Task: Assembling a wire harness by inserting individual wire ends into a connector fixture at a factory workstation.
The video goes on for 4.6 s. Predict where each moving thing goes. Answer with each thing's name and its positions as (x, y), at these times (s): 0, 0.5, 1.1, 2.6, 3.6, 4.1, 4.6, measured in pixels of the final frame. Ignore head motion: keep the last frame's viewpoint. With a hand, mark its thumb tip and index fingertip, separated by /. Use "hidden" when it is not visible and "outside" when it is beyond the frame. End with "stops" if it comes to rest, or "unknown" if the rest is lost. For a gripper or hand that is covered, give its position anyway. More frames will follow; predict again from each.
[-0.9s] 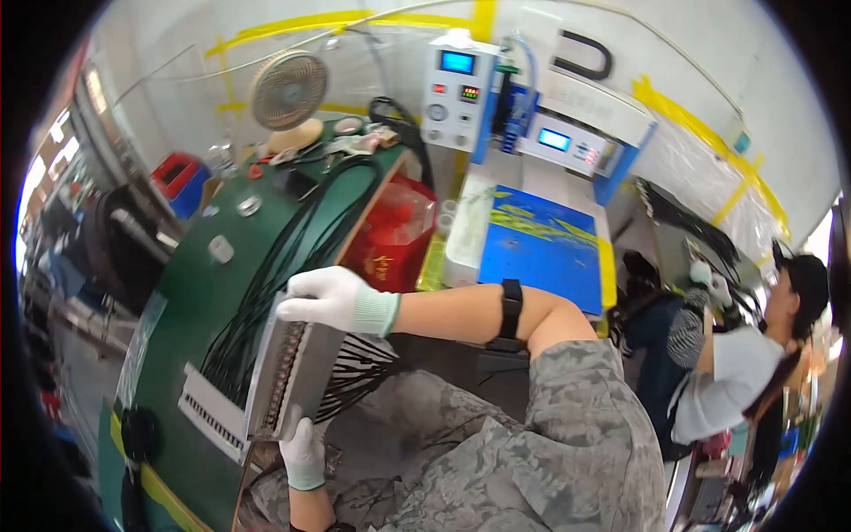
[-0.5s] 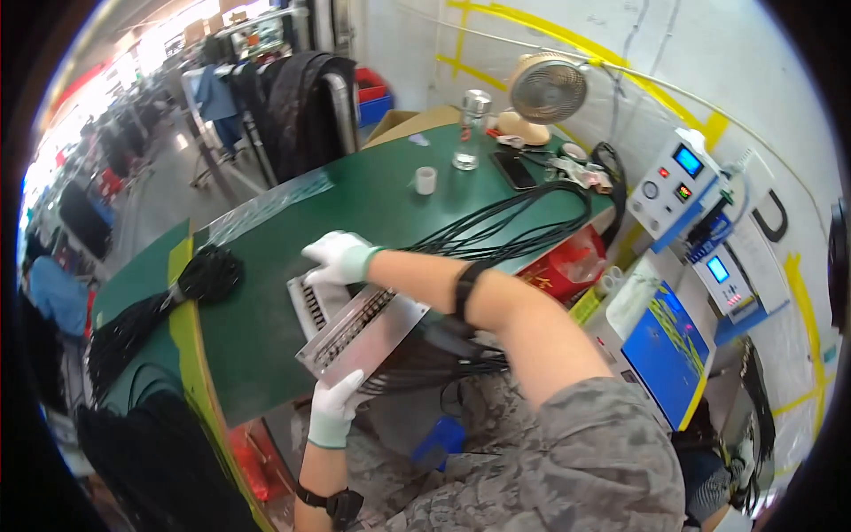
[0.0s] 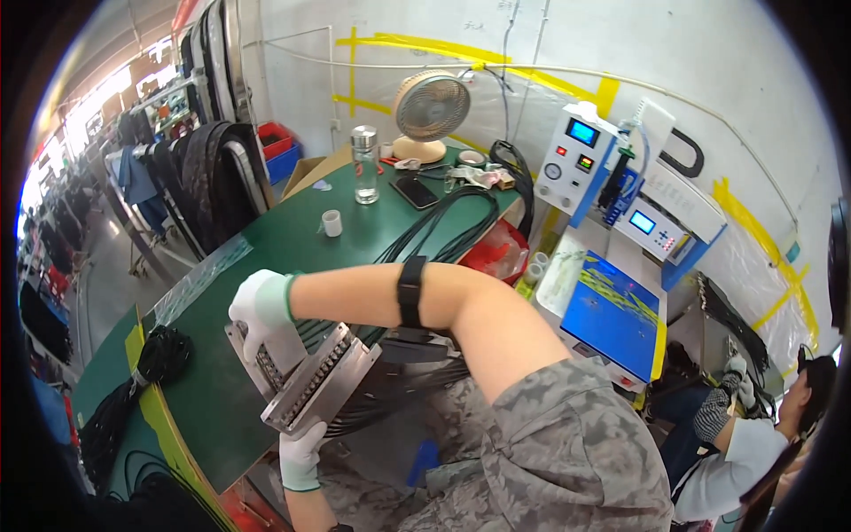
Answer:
hinged metal wire fixture: (319, 382) (309, 355) (298, 348) (295, 353) (291, 350) (280, 359) (306, 359)
hinged metal wire fixture: (269, 356) (664, 148) (629, 304) (629, 304) (633, 304) (620, 287) (620, 287)
bunch of black cables: (392, 396) (378, 382) (378, 381) (377, 388) (374, 386) (378, 387) (386, 371)
bunch of black cables: (419, 237) (553, 261) (598, 361) (603, 362) (610, 356) (592, 345) (592, 345)
left hand: (318, 429)/(304, 400) (284, 392)/(280, 365) (262, 376)/(267, 361) (251, 381)/(262, 373) (249, 377)/(256, 368) (239, 386)/(250, 379) (289, 380)/(275, 370)
right hand: (254, 361)/(256, 325) (716, 136)/(688, 129) (649, 304)/(653, 312) (644, 304)/(646, 320) (645, 322)/(651, 323) (628, 381)/(637, 346) (469, 282)/(458, 289)

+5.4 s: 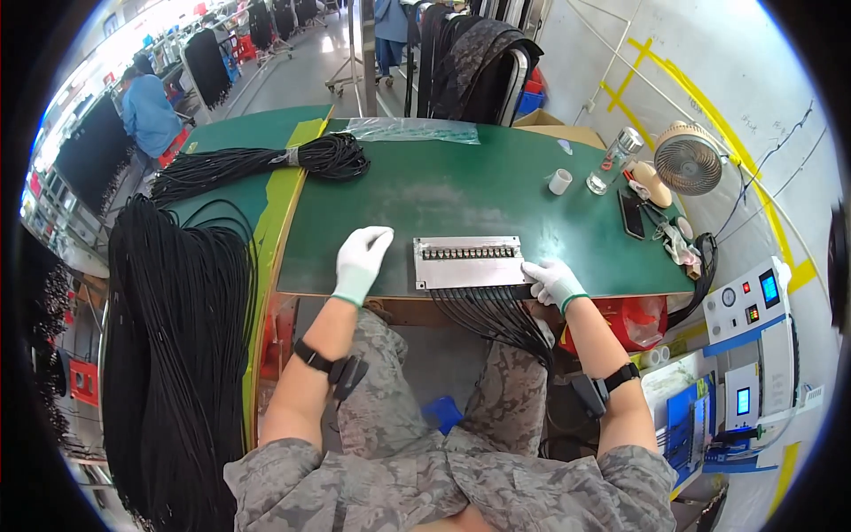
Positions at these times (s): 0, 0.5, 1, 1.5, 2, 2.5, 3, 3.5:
bunch of black cables: (495, 319) (490, 319) (470, 304) (480, 298) (501, 341) (507, 346) (465, 222) (409, 172)
left hand: (388, 238)/(385, 235) (283, 243)/(314, 219) (396, 294)/(390, 240) (411, 296)/(402, 246) (409, 293)/(402, 245) (529, 336)/(529, 327) (297, 186)/(312, 201) (327, 209)/(317, 212)
right hand: (521, 263)/(528, 280) (554, 269)/(523, 264) (463, 323)/(447, 300) (473, 304)/(454, 309) (498, 365)/(487, 375) (484, 375)/(482, 368) (604, 220)/(599, 210) (437, 166)/(440, 138)

